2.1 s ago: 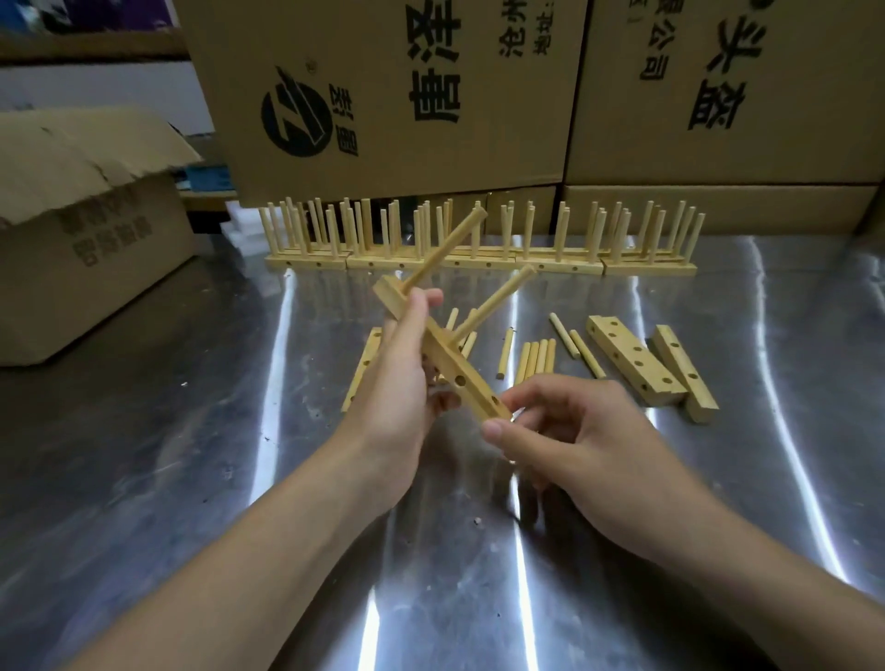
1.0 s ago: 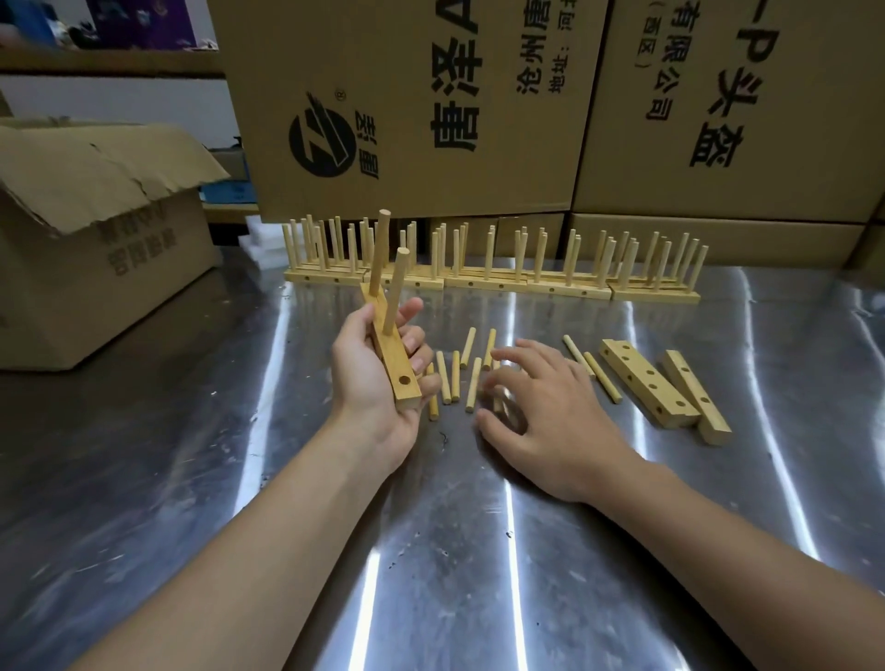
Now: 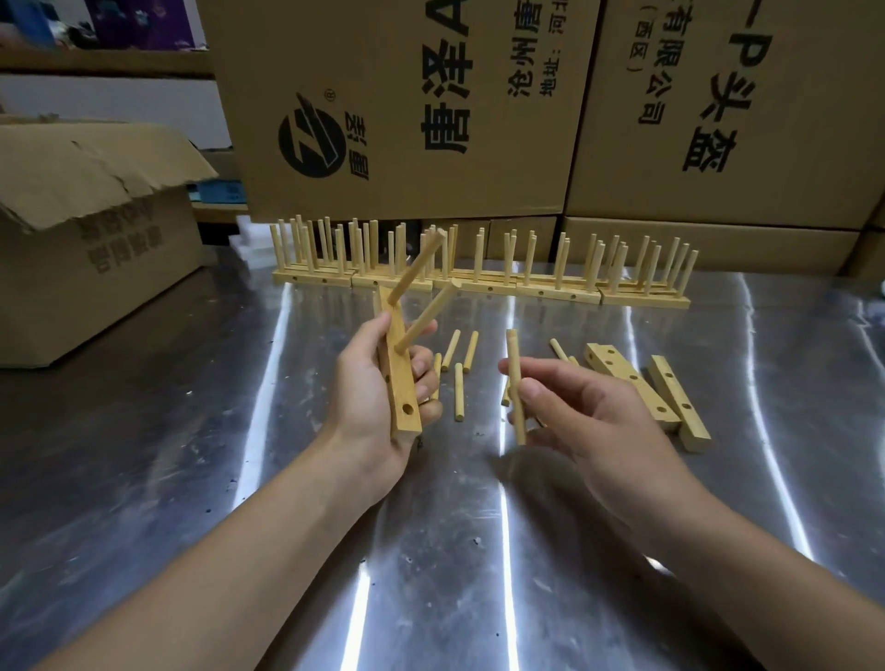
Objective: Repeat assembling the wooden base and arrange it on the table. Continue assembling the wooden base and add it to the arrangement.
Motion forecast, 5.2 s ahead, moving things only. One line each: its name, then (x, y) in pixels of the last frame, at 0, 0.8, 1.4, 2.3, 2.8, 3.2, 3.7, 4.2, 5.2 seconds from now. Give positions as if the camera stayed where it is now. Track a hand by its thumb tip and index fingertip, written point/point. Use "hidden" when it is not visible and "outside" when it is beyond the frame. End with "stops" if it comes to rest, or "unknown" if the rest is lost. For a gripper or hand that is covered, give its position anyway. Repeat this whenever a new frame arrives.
wooden base with pegs: (398, 362) (420, 374) (437, 380) (440, 386) (448, 331) (431, 353) (509, 221) (473, 292) (472, 291)
wooden dowel: (516, 386) (472, 434) (464, 453) (493, 459) (510, 406) (523, 367) (584, 206) (525, 259) (508, 264)
left hand: (389, 314)/(442, 329) (419, 320)/(466, 342) (448, 330)/(485, 360) (449, 331)/(467, 371) (463, 327)/(474, 371) (421, 309)/(453, 334) (507, 358)/(534, 359) (524, 366)/(544, 381) (485, 376)/(489, 391)
right hand: (523, 385)/(500, 365) (486, 432)/(480, 450) (469, 445)/(477, 479) (458, 453)/(478, 489) (453, 450)/(472, 496) (478, 401)/(474, 423) (553, 246)/(553, 255) (509, 297)/(517, 298) (561, 326)/(565, 329)

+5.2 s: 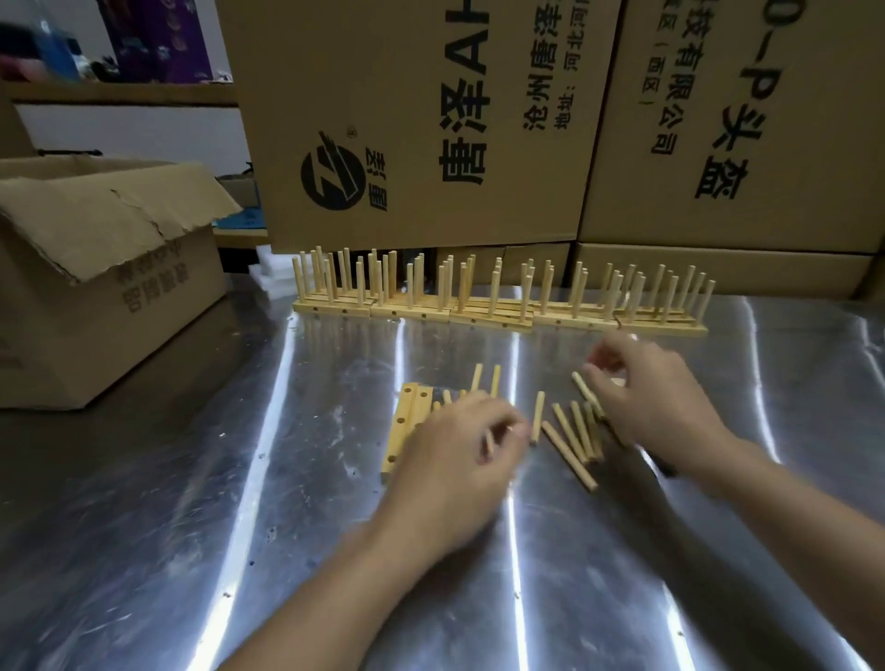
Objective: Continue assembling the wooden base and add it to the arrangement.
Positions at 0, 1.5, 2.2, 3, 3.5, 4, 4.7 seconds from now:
wooden bar with holes: hidden (520, 469) (536, 524) stops
wooden dowel: (570, 455) (570, 455) (576, 463) (541, 442) (536, 430) (541, 432) (578, 514)
left hand: (519, 424)/(522, 438) (502, 434)/(494, 404) (460, 396)/(443, 442) (488, 387)/(489, 372) (490, 386)/(496, 379) (491, 389)/(498, 380) (543, 425)/(549, 419)
right hand: (587, 366)/(591, 368) (535, 529)/(542, 503) (583, 482)/(616, 495) (573, 453)/(584, 467) (562, 462)/(572, 455) (560, 466)/(568, 454) (554, 469)/(531, 464)

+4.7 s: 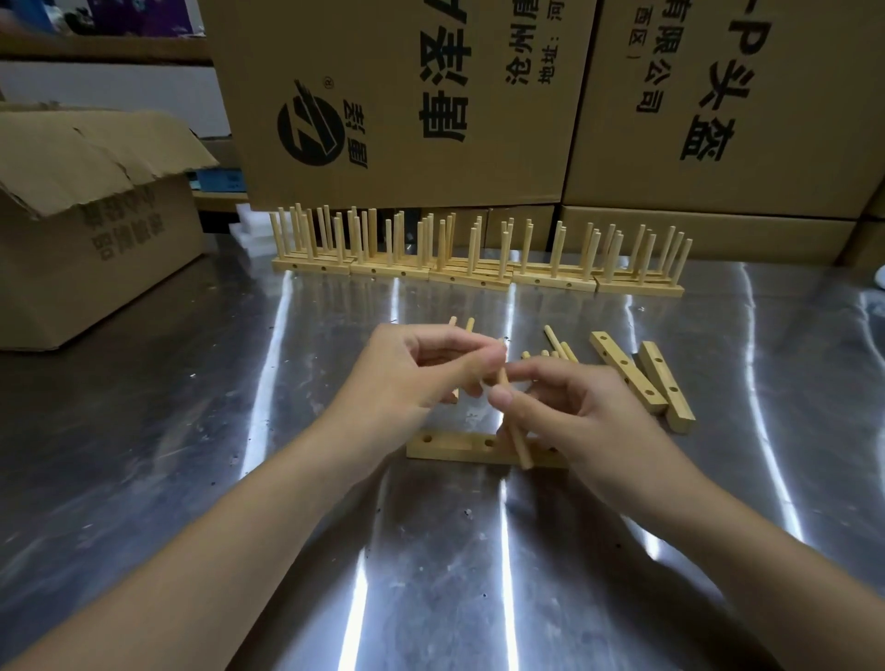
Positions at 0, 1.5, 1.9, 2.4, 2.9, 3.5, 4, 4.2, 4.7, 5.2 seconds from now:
wooden bar with holes: (487, 448) (495, 444) (495, 444) (493, 443) (488, 425) (522, 493) (568, 509) stops
wooden dowel: (514, 422) (559, 397) (558, 394) (555, 394) (555, 386) (553, 392) (537, 393) (530, 422) hidden hidden
left hand: (495, 352)/(503, 348) (504, 453)/(505, 431) (506, 454)/(502, 435) (503, 452)/(500, 434) (507, 438)/(498, 420) (517, 451)/(523, 453) (575, 484)/(540, 429) (576, 486)/(531, 426) (578, 483)/(522, 417) (573, 474)/(523, 423)
right hand: (500, 388)/(481, 388) (546, 404)/(558, 396) (550, 386)/(546, 375) (547, 388)/(541, 376) (555, 378)/(544, 366) (549, 379)/(533, 371) (534, 343)/(509, 393) (518, 337)/(536, 386) (509, 342)/(536, 396) (512, 341)/(540, 396)

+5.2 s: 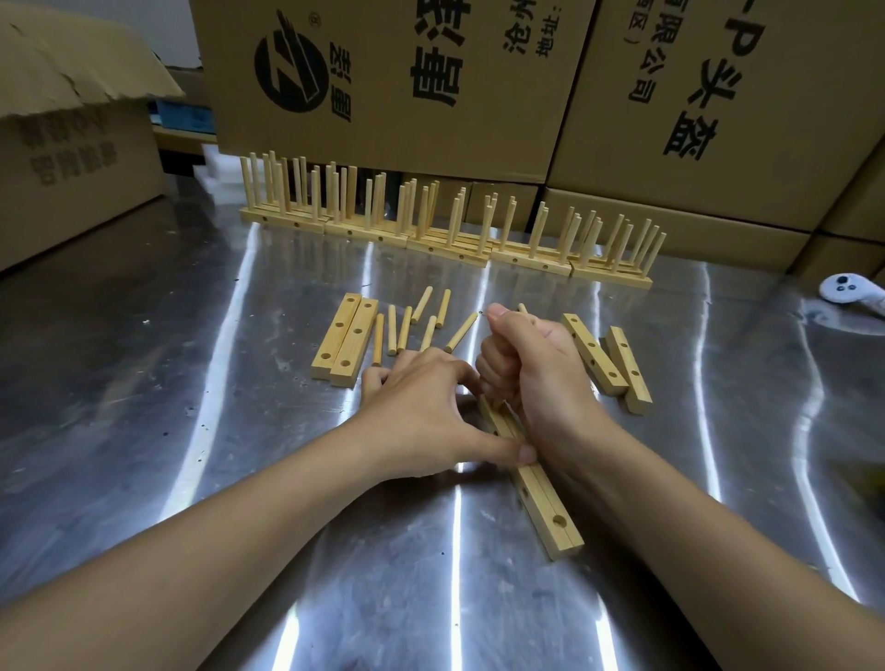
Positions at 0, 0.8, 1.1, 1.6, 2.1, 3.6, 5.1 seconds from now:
wooden bar with holes: (530, 477) (529, 477) (530, 479) (530, 480) (527, 479) (498, 406) (498, 407)
wooden dowel: hidden hidden hidden hidden (502, 373) (445, 356) (446, 354)
wooden dowel: hidden hidden hidden hidden hidden (535, 367) (507, 365)
left hand: (537, 445)/(491, 395) (536, 447)/(490, 398) (533, 447)/(488, 397) (533, 449)/(486, 403) (535, 449)/(509, 398) (465, 401)/(452, 390) (473, 396)/(460, 383)
right hand: (489, 312)/(513, 367) (486, 313)/(509, 369) (486, 312)/(510, 368) (481, 311)/(507, 371) (491, 301)/(489, 370) (546, 354)/(535, 349) (508, 342)/(503, 346)

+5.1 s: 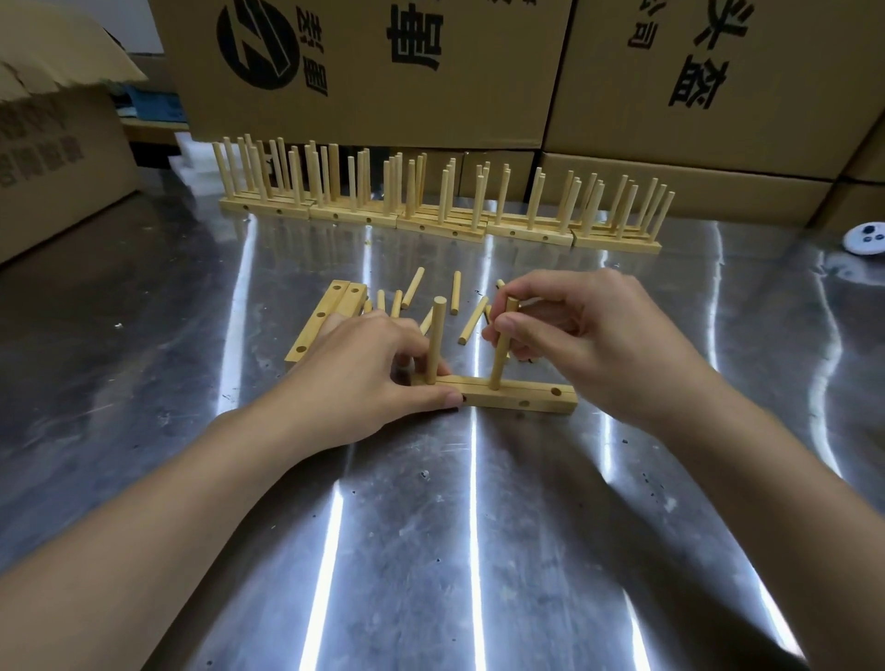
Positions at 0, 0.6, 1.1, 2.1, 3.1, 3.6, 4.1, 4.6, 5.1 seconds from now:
wooden bar with holes: (495, 394) (495, 393) (487, 394) (491, 397) (466, 405) (469, 409) (451, 381) stops
wooden dowel: (436, 340) (436, 341) (435, 341) (428, 343) (397, 345) (399, 349) (382, 333) stops
wooden dowel: (502, 349) (500, 349) (497, 372) (498, 351) (470, 357) (474, 360) (453, 338) (449, 332) (449, 332)
wooden dowel: (497, 327) (497, 327) (497, 327) (497, 327) (497, 327) (491, 343) (531, 311) (516, 324) (512, 326)
left hand: (467, 384)/(453, 370) (470, 387)/(451, 372) (467, 385)/(446, 372) (468, 396)/(453, 384) (467, 397)/(466, 380) (472, 408)/(467, 386) (453, 379)/(446, 361) (452, 371)/(439, 361) (451, 371)/(442, 359)
right hand: (502, 323)/(496, 328) (495, 291)/(480, 324) (490, 287)/(507, 332) (546, 303)/(535, 308) (488, 343)/(519, 356) (487, 345)/(514, 364) (523, 316)/(521, 301) (510, 334)/(507, 333) (504, 335)/(501, 337)

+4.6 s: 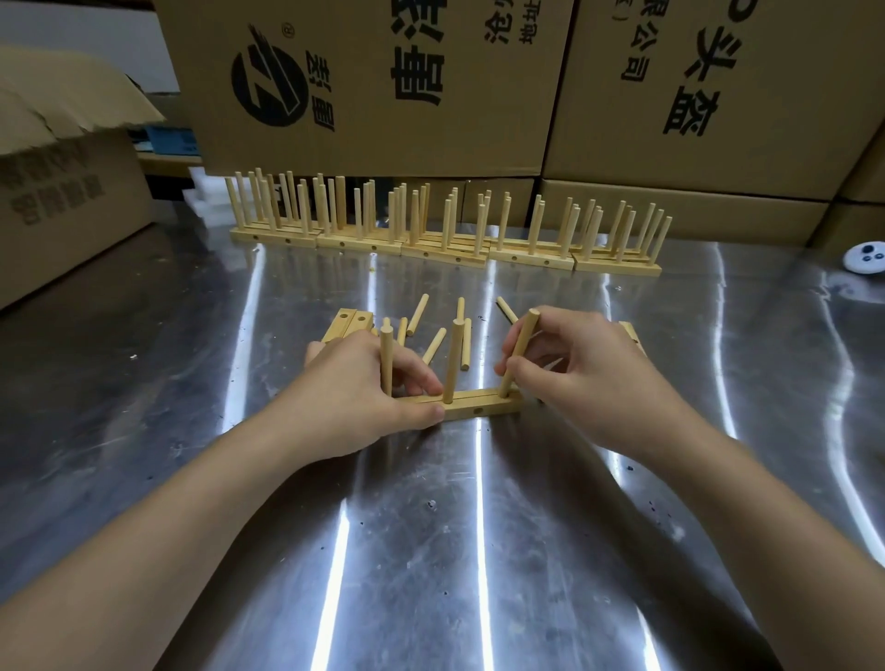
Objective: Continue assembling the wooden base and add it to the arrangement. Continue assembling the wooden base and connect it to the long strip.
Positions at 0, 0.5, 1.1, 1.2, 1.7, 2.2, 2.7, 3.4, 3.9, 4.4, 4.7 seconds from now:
wooden bar with holes: (451, 405) (452, 406) (451, 405) (451, 404) (449, 407) (448, 374) (486, 269) (530, 262) stops
wooden dowel: (387, 361) (386, 361) (383, 360) (383, 361) (382, 363) (379, 334) (443, 207) (497, 224) stops
wooden dowel: (454, 361) (454, 361) (451, 363) (451, 363) (451, 363) (448, 328) (501, 226) (537, 234) stops
wooden dowel: (519, 353) (514, 355) (506, 379) (505, 383) (505, 358) (504, 333) (553, 229) (576, 232) stops
wooden bar with holes: (631, 336) (631, 336) (631, 336) (631, 336) (631, 336) (631, 336) (631, 336) (631, 336) (631, 336) (641, 339) (525, 258)
left hand: (457, 399)/(444, 389) (456, 400)/(447, 388) (456, 403)/(444, 393) (456, 402)/(443, 392) (449, 409)/(436, 386) (432, 384)/(419, 371) (345, 270)/(347, 264) (322, 285)/(332, 291) (323, 288)/(340, 297) (332, 298)/(344, 306) (332, 299)/(343, 310)
right hand: (513, 362)/(510, 361) (507, 363)/(505, 365) (523, 278)/(523, 326) (521, 278)/(521, 330) (511, 295)/(514, 328) (492, 274)/(500, 270) (540, 242)/(535, 266) (570, 241)/(577, 254) (575, 254)/(592, 260) (627, 336)/(659, 360) (585, 279)/(611, 306)

